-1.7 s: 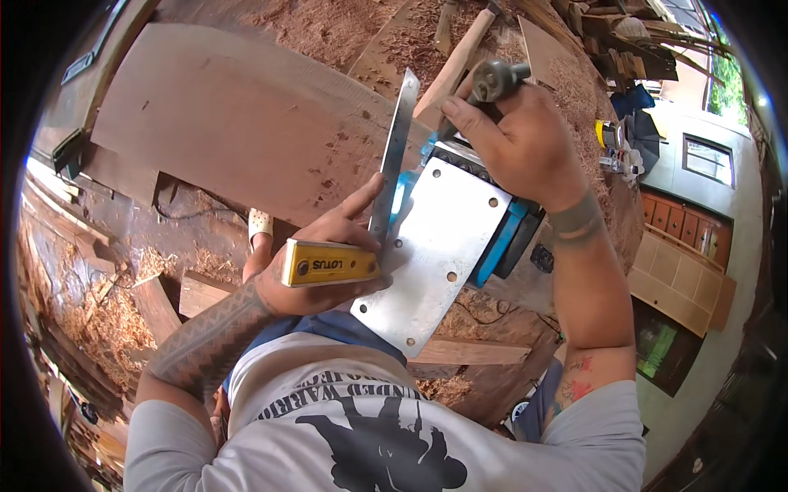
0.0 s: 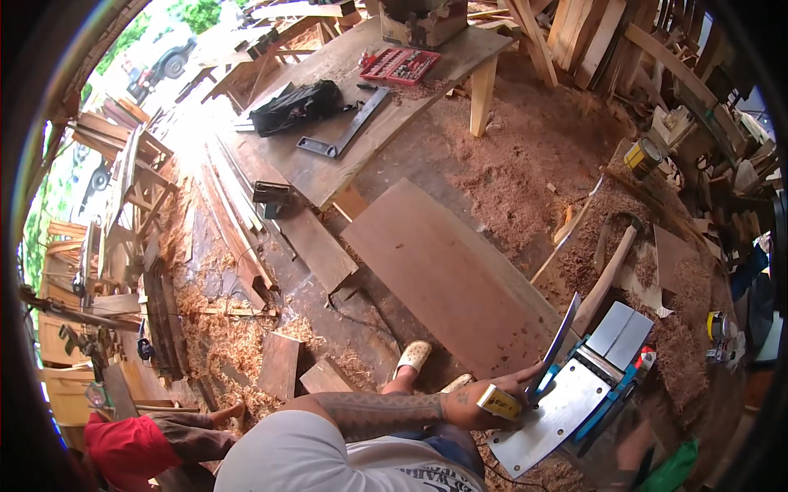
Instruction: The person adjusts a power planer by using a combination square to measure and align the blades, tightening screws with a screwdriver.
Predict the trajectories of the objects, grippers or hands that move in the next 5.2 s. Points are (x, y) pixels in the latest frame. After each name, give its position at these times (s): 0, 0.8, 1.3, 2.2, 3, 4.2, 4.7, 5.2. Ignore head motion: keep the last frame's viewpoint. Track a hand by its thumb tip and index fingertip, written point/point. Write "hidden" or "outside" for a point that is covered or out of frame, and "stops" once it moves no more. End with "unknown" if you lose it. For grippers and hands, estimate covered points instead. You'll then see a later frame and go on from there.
steel square with yellow handle: (539, 373) (528, 383) (519, 389) (521, 399) stops
left hand: (515, 427)/(523, 411) (501, 432)/(514, 405) (493, 436)/(494, 425) (483, 437)/(494, 419) (487, 440)/(491, 424) (490, 439)/(498, 422) stops
right hand: (624, 411)/(624, 411) (629, 385)/(632, 365) (629, 384)/(633, 361) (614, 388)/(617, 390) (620, 389)/(625, 373) (622, 384)/(625, 373) (622, 383)/(625, 369) (625, 382)/(630, 364)

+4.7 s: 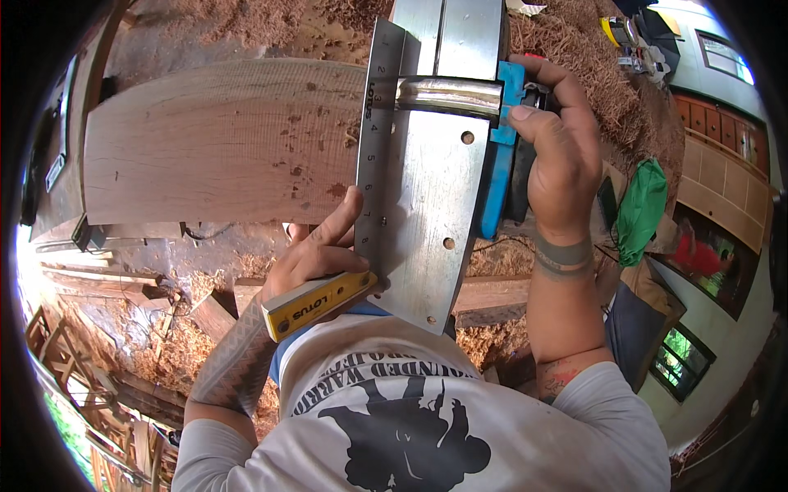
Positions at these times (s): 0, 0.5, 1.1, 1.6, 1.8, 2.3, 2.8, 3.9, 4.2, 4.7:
blue and silver power planer: (440, 154) (439, 154) (439, 156) (439, 154) (439, 154) (438, 154) (441, 154) (454, 145) stops
steel square with yellow handle: (369, 207) (369, 207) (368, 206) (368, 203) (368, 203) (358, 206) (357, 204) (398, 210) (402, 211) (412, 217)
left hand: (375, 289)/(361, 260) (374, 287)/(358, 259) (374, 285)/(357, 257) (375, 287)/(360, 256) (377, 286)/(362, 256) (377, 288)/(361, 261) (376, 286)/(358, 256) (407, 295)/(403, 285) (402, 303)/(398, 279) (411, 304)/(408, 282)
right hand: (514, 108)/(506, 84) (520, 104)/(510, 71) (518, 103)/(510, 70) (520, 99)/(513, 70) (518, 100)/(510, 77) (516, 107)/(506, 80) (522, 102)/(508, 68) (488, 104)/(489, 88) (481, 122)/(488, 113) (486, 119)/(492, 78)

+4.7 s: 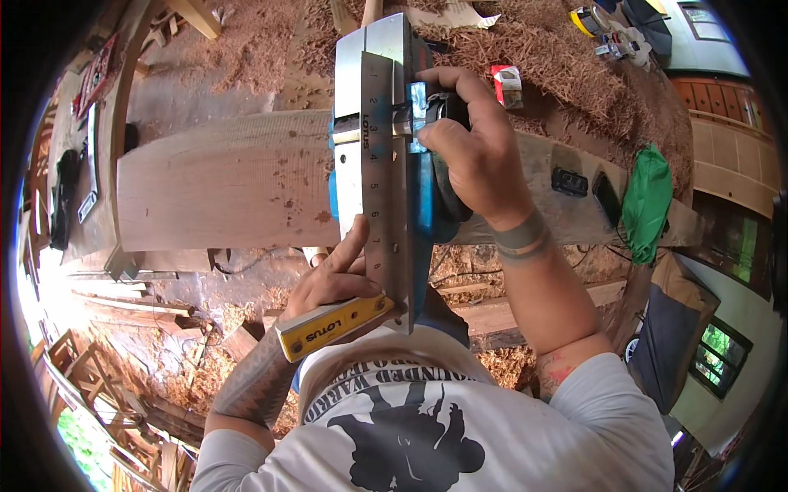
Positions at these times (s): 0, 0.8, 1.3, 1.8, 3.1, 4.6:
right hand: (422, 136)/(421, 100) (424, 120)/(426, 92) (420, 116)/(424, 92) (423, 135)/(420, 114) (428, 118)/(423, 94) (414, 130)/(412, 114)

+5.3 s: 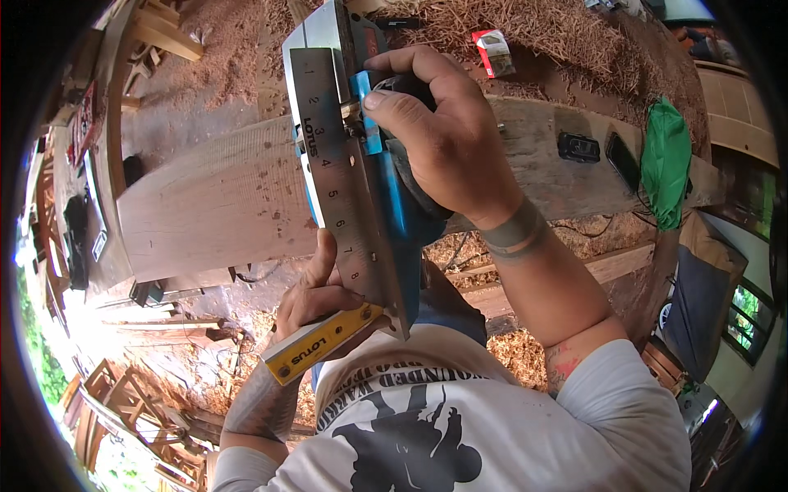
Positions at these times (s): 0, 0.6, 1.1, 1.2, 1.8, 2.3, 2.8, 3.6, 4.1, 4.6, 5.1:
steel square with yellow handle: (345, 240) (362, 235) (325, 224) (336, 224) (352, 225) (355, 228) (351, 230) (345, 230) (343, 230) stops
left hand: (384, 323)/(363, 300) (375, 306)/(364, 294) (349, 302)/(343, 283) (356, 301)/(346, 281) (363, 302)/(358, 288) (365, 297)/(357, 285) (364, 301)/(343, 283) (365, 300)/(339, 278) stops
right hand: (370, 115)/(368, 100) (375, 114)/(378, 90) (406, 102)/(391, 73) (407, 105)/(391, 75) (402, 98)/(394, 75) (410, 111)/(409, 106) (409, 109)/(409, 106) (408, 109)/(411, 106) (408, 108)/(407, 105) (405, 99)/(397, 94) (398, 93)/(390, 82)

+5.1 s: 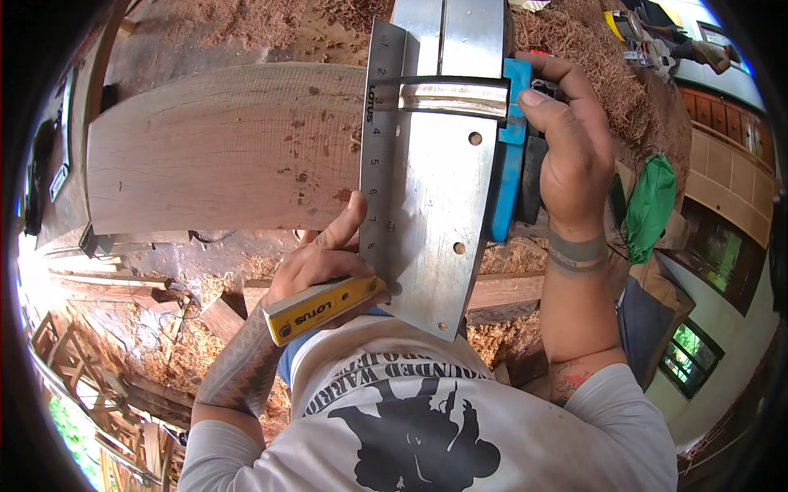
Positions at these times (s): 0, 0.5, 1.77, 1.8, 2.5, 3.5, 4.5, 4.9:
blue and silver power planer: (449, 150) (449, 152) (448, 153) (448, 153) (448, 151) (444, 156) (430, 142) (453, 149)
steel square with yellow handle: (374, 212) (374, 213) (374, 211) (374, 211) (373, 208) (374, 205) (192, 147) (182, 151)
left hand: (384, 293)/(366, 264) (383, 292)/(365, 265) (382, 291)/(368, 261) (382, 292)/(368, 261) (385, 290)/(365, 260) (384, 292)/(366, 267) (249, 194)/(240, 151) (368, 49)/(375, 47)
right hand: (520, 98)/(513, 83) (511, 117)/(516, 113) (519, 103)/(511, 86) (519, 104)/(511, 88) (509, 105)/(507, 98) (533, 100)/(514, 72) (503, 88)/(502, 62) (488, 200)/(537, 170)

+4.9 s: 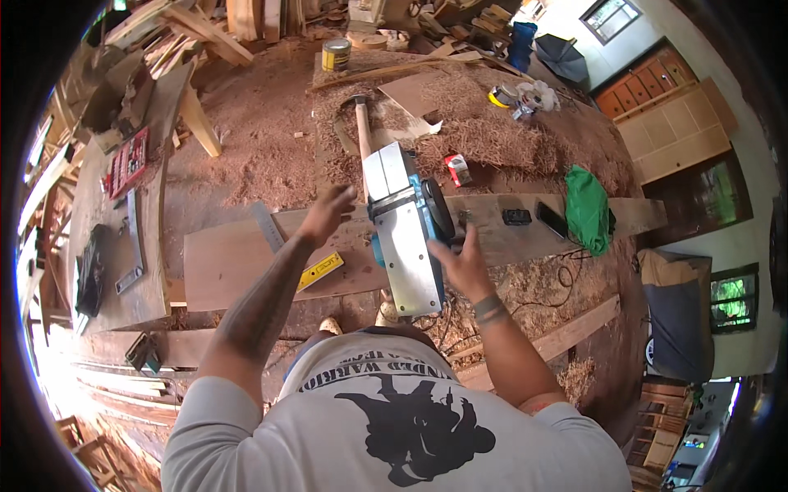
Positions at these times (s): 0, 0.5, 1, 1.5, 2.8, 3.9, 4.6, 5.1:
blue and silver power planer: (404, 228) (386, 223) (390, 232) (393, 237) (395, 234) (403, 237) (397, 235) (395, 238)
metal ratchet wrench: (465, 221) (465, 221) (465, 221) (465, 221) (466, 228) (388, 231) (383, 235) (377, 233)
left hand: (349, 193)/(351, 192) (358, 162)/(366, 165) (346, 173)/(333, 168) (350, 198)/(346, 181) (358, 240)/(345, 192) (370, 236)/(357, 187) (365, 239)/(350, 190) (366, 240)/(350, 193)
right hand: (428, 242)/(454, 220) (430, 284)/(428, 261) (447, 280)/(427, 262) (449, 284)/(430, 268) (452, 225)/(456, 205) (399, 235)/(381, 224) (382, 249)/(392, 229) (373, 243)/(390, 230)

